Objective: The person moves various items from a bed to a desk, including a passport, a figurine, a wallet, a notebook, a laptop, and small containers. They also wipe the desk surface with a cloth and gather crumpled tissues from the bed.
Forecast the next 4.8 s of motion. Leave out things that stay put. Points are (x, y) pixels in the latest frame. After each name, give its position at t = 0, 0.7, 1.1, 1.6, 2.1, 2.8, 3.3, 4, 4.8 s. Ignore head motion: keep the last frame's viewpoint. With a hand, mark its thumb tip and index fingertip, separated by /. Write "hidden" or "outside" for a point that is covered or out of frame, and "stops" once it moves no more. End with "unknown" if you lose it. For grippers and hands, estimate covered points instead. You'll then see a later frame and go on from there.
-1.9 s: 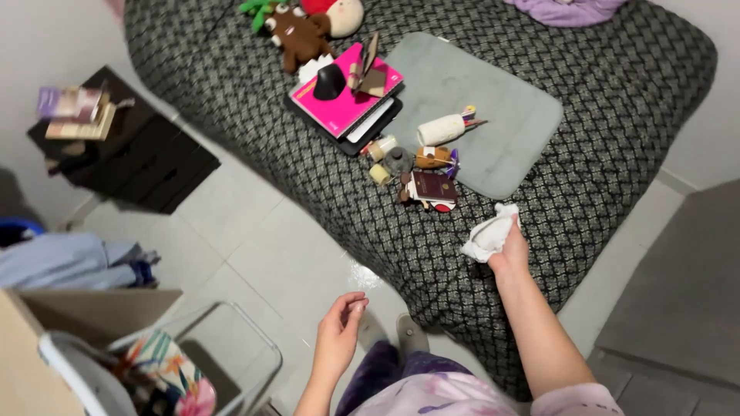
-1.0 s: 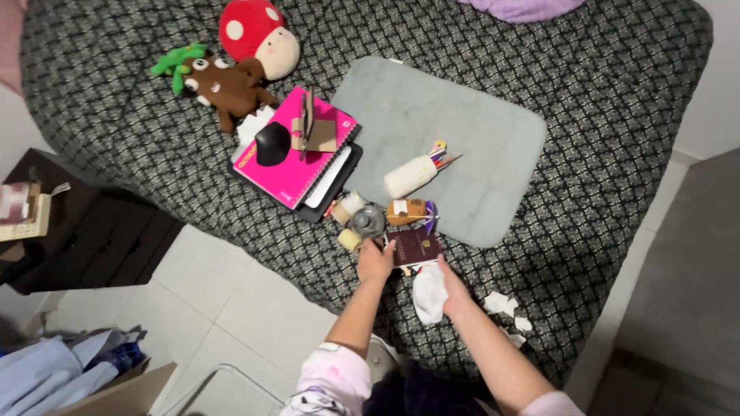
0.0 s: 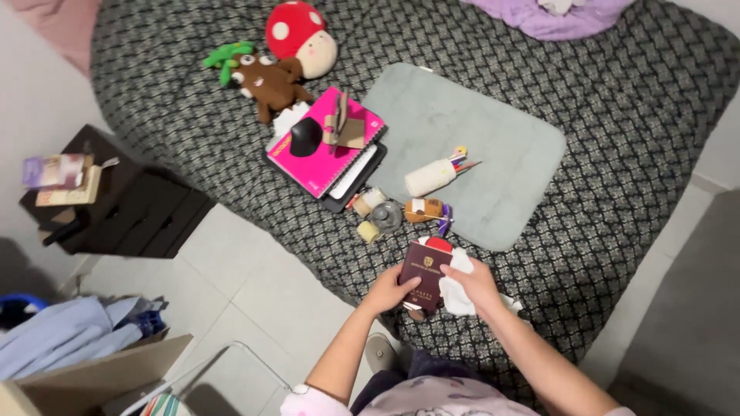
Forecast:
white cleaning cloth: (457, 287) (260, 318) outside outside outside outside outside outside outside
maroon passport: (424, 275) (283, 344) outside outside outside outside outside outside outside
flat Toad mushroom figure: (435, 246) (247, 325) outside outside outside outside outside outside outside
left hand: (422, 278)/(419, 272) (271, 375)/(261, 364) outside outside outside outside outside outside outside
right hand: (432, 267)/(444, 261) (286, 325)/(263, 320) outside outside outside outside outside outside outside

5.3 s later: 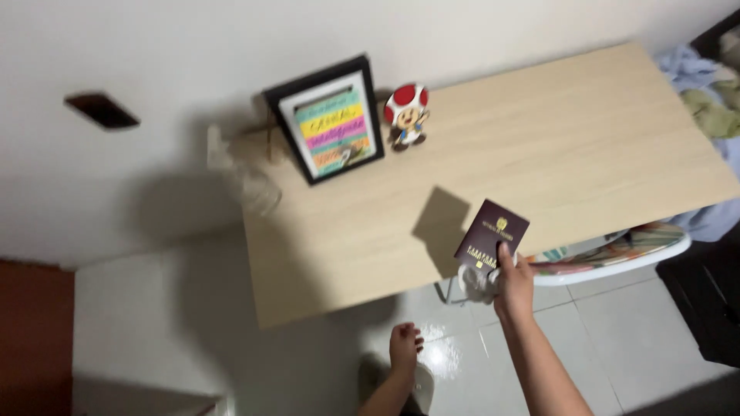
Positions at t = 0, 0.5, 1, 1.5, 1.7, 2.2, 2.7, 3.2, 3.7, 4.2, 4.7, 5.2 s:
white cleaning cloth: (476, 281) (440, 341) (416, 381) (379, 391) (377, 379) (397, 318) (416, 352) (441, 377) (481, 405) (333, 285) (449, 216) (586, 160)
maroon passport: (491, 237) (475, 289) (469, 340) (416, 345) (394, 329) (368, 325) (376, 313) hidden hidden hidden hidden hidden
wooden desk drawer with metal handle: (353, 329) (353, 329) (353, 313) (355, 334) (358, 340) (364, 335) (370, 325) (376, 301) (377, 312) stops
left hand: (411, 325)/(414, 326) (372, 311)/(370, 308) (359, 291)/(364, 288) (366, 342)/(371, 342) (368, 348)/(373, 349) (370, 348)/(374, 349) (368, 337)/(373, 337) (361, 299)/(363, 294) (370, 332)/(373, 327) (296, 294)/(282, 277) (395, 259)/(382, 238) (496, 240)/(473, 196)
right hand: (504, 244)/(498, 239) (482, 300)/(475, 302) (461, 360)/(457, 355) (414, 360)/(411, 367) (396, 345)/(400, 351) (378, 324)/(379, 316) (432, 352)/(437, 354) (458, 384)/(457, 382) (503, 404)/(489, 411) (315, 297)/(313, 279) (441, 225)/(439, 204) (568, 163)/(572, 151)

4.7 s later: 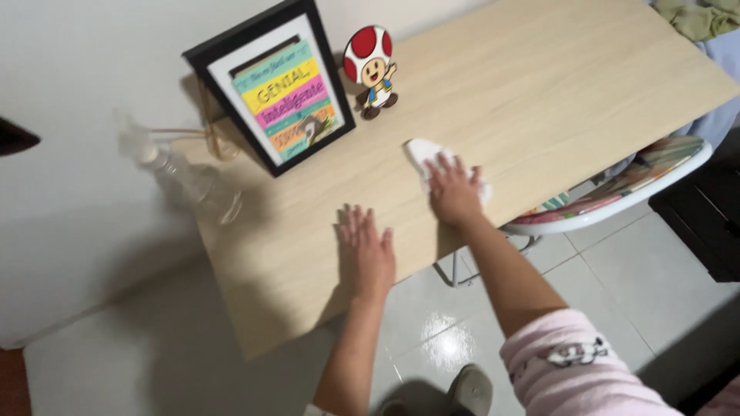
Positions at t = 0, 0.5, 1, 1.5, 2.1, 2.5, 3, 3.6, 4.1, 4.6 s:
white cleaning cloth: (442, 168) (567, 88) (688, 54) (505, 133) (592, 237) outside outside outside outside outside
left hand: (390, 229)/(369, 208) (501, 183)/(463, 140) (512, 187)/(477, 142) (475, 189)/(456, 160) (573, 219)/(550, 199) outside outside outside outside outside
right hand: (432, 184)/(426, 161) (553, 91)/(554, 77) (680, 52)/(681, 42) (511, 145)/(499, 121) (655, 222)/(620, 204) outside outside outside outside outside

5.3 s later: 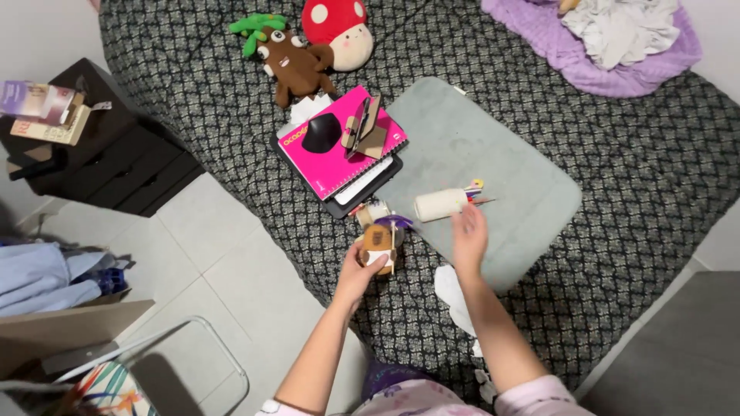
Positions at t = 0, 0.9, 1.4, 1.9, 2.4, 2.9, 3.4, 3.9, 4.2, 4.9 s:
brown figurine with purple umbrella: (379, 245) (334, 243) (256, 261) outside outside outside outside outside outside outside
white pen holder with pens: (441, 205) (439, 203) (376, 206) (151, 360) outside outside outside outside outside outside
left hand: (389, 253)/(372, 241) (347, 256)/(328, 239) (266, 275)/(245, 261) outside outside outside outside outside outside outside
right hand: (453, 213)/(470, 203) (429, 191)/(451, 190) (360, 212)/(385, 182) (145, 377)/(142, 327) outside outside outside outside outside outside

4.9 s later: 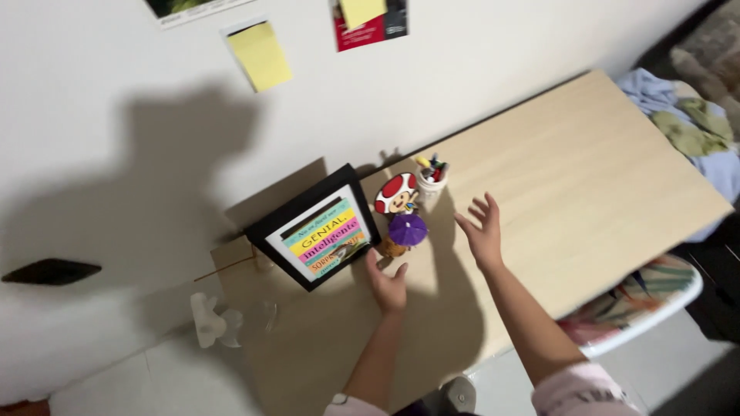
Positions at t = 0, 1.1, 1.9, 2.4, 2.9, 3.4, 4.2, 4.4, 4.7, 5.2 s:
left hand: (408, 264)/(370, 250) outside outside outside outside outside outside outside outside outside
right hand: (454, 214)/(488, 195) outside outside outside outside outside outside outside outside outside

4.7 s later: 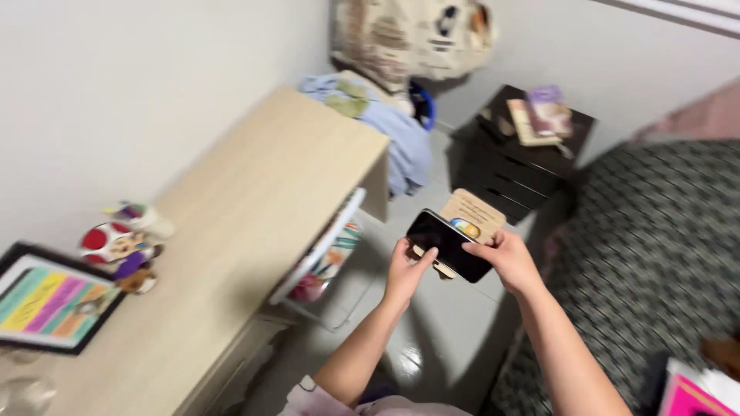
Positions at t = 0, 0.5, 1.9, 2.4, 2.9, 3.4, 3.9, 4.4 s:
wooden stand with black phone: (454, 238) (343, 196) (226, 153) (177, 183) (175, 192) (173, 190) (176, 170) hidden
left hand: (435, 250)/(420, 240) (333, 205)/(319, 214) (285, 208)/(281, 210) (282, 218)/(282, 220) (287, 215)/(288, 216) (292, 214)/(292, 215) (313, 221)/(312, 223) (437, 303)/(433, 310)
right hand: (463, 248)/(471, 244) (342, 196)/(344, 189) (230, 154)/(231, 149) (183, 180)/(173, 177) (180, 189)/(171, 187) (179, 189)/(170, 185) (242, 190)/(233, 182) (339, 296)/(322, 291)

